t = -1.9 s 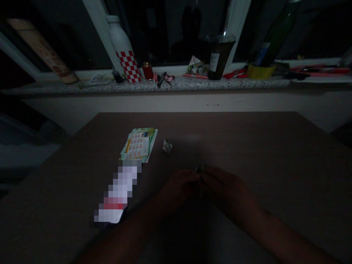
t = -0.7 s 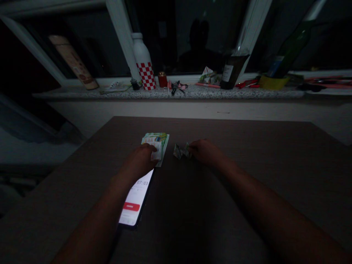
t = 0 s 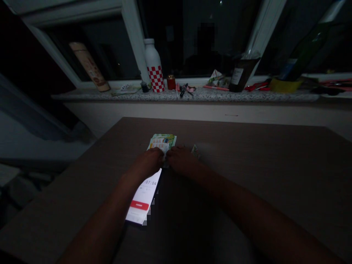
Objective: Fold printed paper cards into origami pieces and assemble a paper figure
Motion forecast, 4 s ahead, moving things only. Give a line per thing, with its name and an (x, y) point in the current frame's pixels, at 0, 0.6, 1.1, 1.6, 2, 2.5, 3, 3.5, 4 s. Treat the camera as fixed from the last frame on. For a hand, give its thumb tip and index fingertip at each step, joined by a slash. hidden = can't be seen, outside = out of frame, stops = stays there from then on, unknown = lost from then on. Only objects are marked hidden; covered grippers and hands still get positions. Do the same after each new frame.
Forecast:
green and white printed paper card: (163, 147) (166, 150) (237, 186) (251, 195) (241, 196) (239, 199) (238, 191) stops
left hand: (163, 161)/(164, 160) (161, 148)/(163, 149) (242, 182)/(245, 182) (249, 211)/(249, 199) (223, 197)/(226, 190) (220, 204)/(223, 183) (220, 200)/(224, 182) (221, 199)/(225, 181) (225, 201)/(229, 183)
right hand: (169, 163)/(168, 163) (175, 150)/(177, 136) (242, 184)/(232, 170) (256, 188)/(244, 186) (255, 192)/(252, 174) (254, 207)/(246, 183) (254, 189)/(246, 176) (260, 185)/(248, 177) (257, 188)/(248, 174)

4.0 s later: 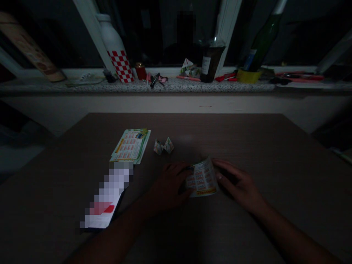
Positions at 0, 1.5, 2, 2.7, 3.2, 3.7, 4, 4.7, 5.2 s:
left hand: (191, 191)/(195, 173) (195, 191)/(194, 174) (189, 184)/(193, 173) stops
right hand: (217, 174)/(210, 163) (205, 188)/(198, 176) (205, 190)/(198, 183) stops

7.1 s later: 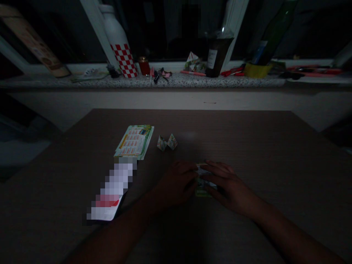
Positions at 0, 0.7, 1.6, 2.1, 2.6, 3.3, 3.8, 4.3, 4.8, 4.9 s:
left hand: (196, 184)/(201, 177) (199, 188)/(203, 186) (198, 188)/(207, 183) stops
right hand: (208, 187)/(198, 179) (210, 184)/(202, 183) (220, 183)/(213, 181) (216, 176)/(216, 178) (214, 176)/(214, 179) (215, 167)/(215, 173) (214, 163)/(213, 167) (215, 174)/(210, 168) (218, 182)/(211, 170) (219, 185)/(211, 170)

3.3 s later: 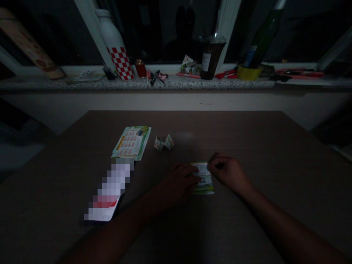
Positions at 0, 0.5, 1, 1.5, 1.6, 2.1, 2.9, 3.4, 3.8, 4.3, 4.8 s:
left hand: (195, 186)/(203, 183) (195, 186)/(204, 182) (196, 185)/(203, 182) (195, 185)/(203, 182) (195, 186)/(203, 182) (195, 186)/(203, 182) (199, 196)/(201, 180) (199, 195)/(201, 179) (194, 179)/(196, 177) (189, 173)/(191, 159) (199, 190)/(205, 186)
right hand: (210, 165)/(211, 171) (210, 162)/(209, 165) (211, 172)/(206, 166) (213, 179)/(207, 168) (214, 183)/(206, 168) (216, 191)/(207, 168) (212, 195)/(204, 167) (210, 191)/(203, 165) (211, 187)/(204, 176) (205, 181)/(214, 187) (207, 179)/(214, 183)

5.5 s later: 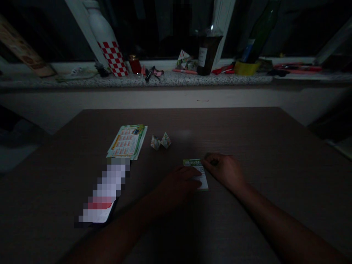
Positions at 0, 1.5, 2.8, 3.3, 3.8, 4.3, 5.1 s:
left hand: (197, 189)/(202, 189) (194, 192)/(200, 192) (190, 186)/(196, 179) (189, 184)/(193, 181) (189, 181)/(192, 178) (194, 183)/(194, 184) (184, 180)/(185, 178)
right hand: (203, 160)/(206, 165) (205, 181)/(209, 179) (204, 175)/(200, 169) (200, 181)/(195, 175) (203, 180)/(200, 180) (200, 184)/(198, 184) (212, 181)/(211, 185)

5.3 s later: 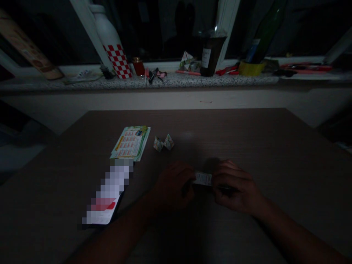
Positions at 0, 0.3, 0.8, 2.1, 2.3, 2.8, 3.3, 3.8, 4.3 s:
left hand: (189, 186)/(195, 181) (192, 187)/(196, 182) (195, 185)/(196, 186) (199, 195)/(199, 165) (199, 194)/(198, 165) (199, 188)/(194, 165) (194, 180)/(194, 180) (194, 175)/(193, 174) (197, 181)/(200, 176)
right hand: (215, 186)/(214, 190) (215, 186)/(214, 190) (219, 182)/(219, 185) (213, 177)/(214, 182) (214, 176)/(214, 182) (216, 173)/(214, 178) (215, 174)/(212, 172) (212, 175)/(210, 176) (209, 180)/(204, 174)

